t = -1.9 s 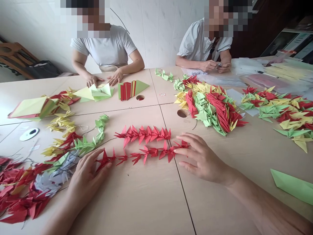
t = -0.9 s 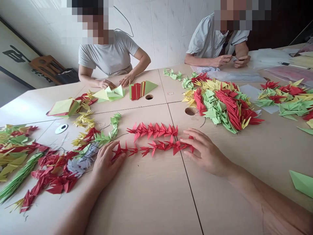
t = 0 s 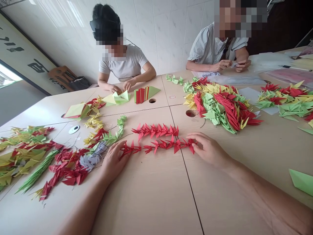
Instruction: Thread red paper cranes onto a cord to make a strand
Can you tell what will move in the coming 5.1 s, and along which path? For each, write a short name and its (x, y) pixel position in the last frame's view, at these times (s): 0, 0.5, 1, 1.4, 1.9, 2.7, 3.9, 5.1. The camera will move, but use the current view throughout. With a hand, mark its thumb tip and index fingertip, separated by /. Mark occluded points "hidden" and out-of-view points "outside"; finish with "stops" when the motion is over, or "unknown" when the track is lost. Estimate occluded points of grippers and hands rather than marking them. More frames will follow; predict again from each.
left hand: (128, 152)/(127, 142) (125, 155)/(127, 142) (125, 152)/(124, 142) (124, 152)/(123, 142) (120, 156)/(122, 139) (121, 151)/(123, 143) (118, 146)/(120, 142) (118, 145)/(120, 144)
right hand: (195, 143)/(186, 139) (193, 143)/(186, 139) (195, 140)/(190, 136) (196, 138)/(192, 135) (199, 136)/(195, 133) (198, 137)/(195, 133) (198, 137)/(195, 134) (197, 141)/(199, 143)

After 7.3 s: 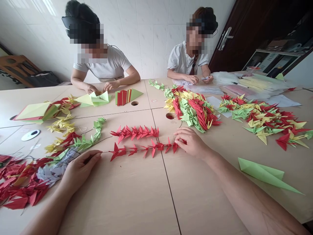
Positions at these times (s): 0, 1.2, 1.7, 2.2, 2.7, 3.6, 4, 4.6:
strand of red paper cranes on a cord: (149, 148) (154, 149) (153, 150) (153, 152) (152, 150) (154, 151) (158, 149) (162, 150)
left hand: (101, 155)/(101, 154) (102, 155)/(102, 154) (103, 156)/(104, 155) (102, 157)/(105, 158) (101, 159)/(105, 160) stops
right hand: (177, 139)/(177, 144) (158, 152)/(158, 145) (159, 150)/(159, 145) (163, 147)/(161, 150) (152, 151)/(151, 154) (140, 161)/(129, 154) (137, 168)/(137, 162) (134, 174)/(130, 164)

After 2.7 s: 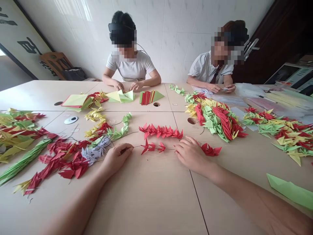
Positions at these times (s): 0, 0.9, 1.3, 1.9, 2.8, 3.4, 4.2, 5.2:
strand of red paper cranes on a cord: (177, 149) (181, 149) (185, 149) (189, 150) (185, 149) (189, 150) (181, 151) (185, 151)
left hand: (133, 149)/(133, 150) (132, 149)/(134, 150) (132, 149)/(134, 151) (132, 149)/(133, 151) (148, 151)/(145, 141) (195, 155)/(195, 144) (172, 152)/(180, 151) (201, 156)/(194, 158)
right hand: (177, 150)/(175, 152) (166, 157)/(156, 148) (162, 163)/(162, 157) (160, 167)/(157, 158) (208, 151)/(203, 140) (209, 153)/(200, 145) (202, 154)/(197, 145) (203, 150)/(197, 145)

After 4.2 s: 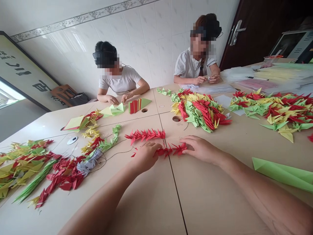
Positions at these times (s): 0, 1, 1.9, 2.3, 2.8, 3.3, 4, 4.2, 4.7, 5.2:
strand of red paper cranes on a cord: (162, 151) (161, 150) (166, 156) (167, 155) (167, 156) (167, 156) (167, 158) (167, 158) (167, 156) (166, 155)
left hand: (154, 154)/(162, 151) (175, 152)/(171, 156) (173, 145)/(175, 153) (175, 147)/(174, 147) (171, 147)/(172, 148) (171, 151)/(175, 150) (169, 152)/(174, 153) (170, 152)/(173, 152) (174, 153)/(174, 150) (176, 155)/(173, 148)
right hand: (183, 150)/(178, 142) (175, 147)/(173, 143) (178, 145)/(177, 143) (179, 144)/(177, 142) (178, 146)/(176, 148) (180, 148)/(176, 149) (180, 149)/(178, 152) (180, 149)/(178, 151) (180, 150)/(177, 150) (175, 158)/(177, 152)

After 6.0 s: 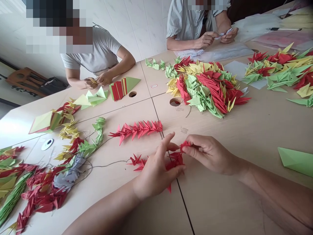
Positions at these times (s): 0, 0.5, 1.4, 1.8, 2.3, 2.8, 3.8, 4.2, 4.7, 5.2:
left hand: (181, 167)/(174, 134) (173, 157)/(172, 135) (171, 157)/(181, 143) (169, 155)/(180, 141) (171, 154)/(178, 145) (174, 155)/(179, 150) (172, 156)/(180, 154) (172, 154)/(173, 155) (174, 155)/(175, 154) (178, 159)/(179, 146)
right hand: (183, 147)/(194, 156) (185, 138)/(187, 143) (181, 158)/(178, 160) (181, 158)/(177, 160) (183, 156)/(182, 158) (183, 153)/(181, 155) (184, 145)/(178, 145) (182, 156)/(172, 151) (181, 159)/(176, 155) (183, 148)/(183, 151)

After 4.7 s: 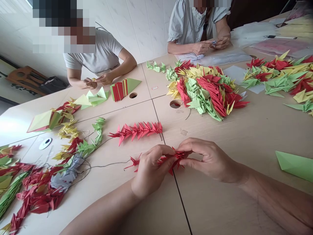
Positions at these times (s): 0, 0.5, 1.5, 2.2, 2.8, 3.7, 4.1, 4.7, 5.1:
strand of red paper cranes on a cord: (164, 161) (166, 160) (167, 158) (169, 162) (180, 179) (179, 179) (174, 179) (170, 177) (172, 177)
left hand: (174, 157)/(175, 156) (177, 161)/(179, 148) (169, 157)/(177, 148) (173, 157)/(184, 149) (183, 166)/(177, 145) (180, 163)/(181, 164) (176, 156)/(174, 158) (178, 159)/(175, 153) (180, 160)/(177, 155)
right hand: (180, 160)/(176, 156) (183, 150)/(183, 153) (184, 153)/(183, 153) (179, 160)/(179, 160) (191, 151)/(188, 149) (183, 159)/(182, 157) (181, 160)/(176, 162) (180, 158)/(172, 157) (181, 157)/(168, 147)

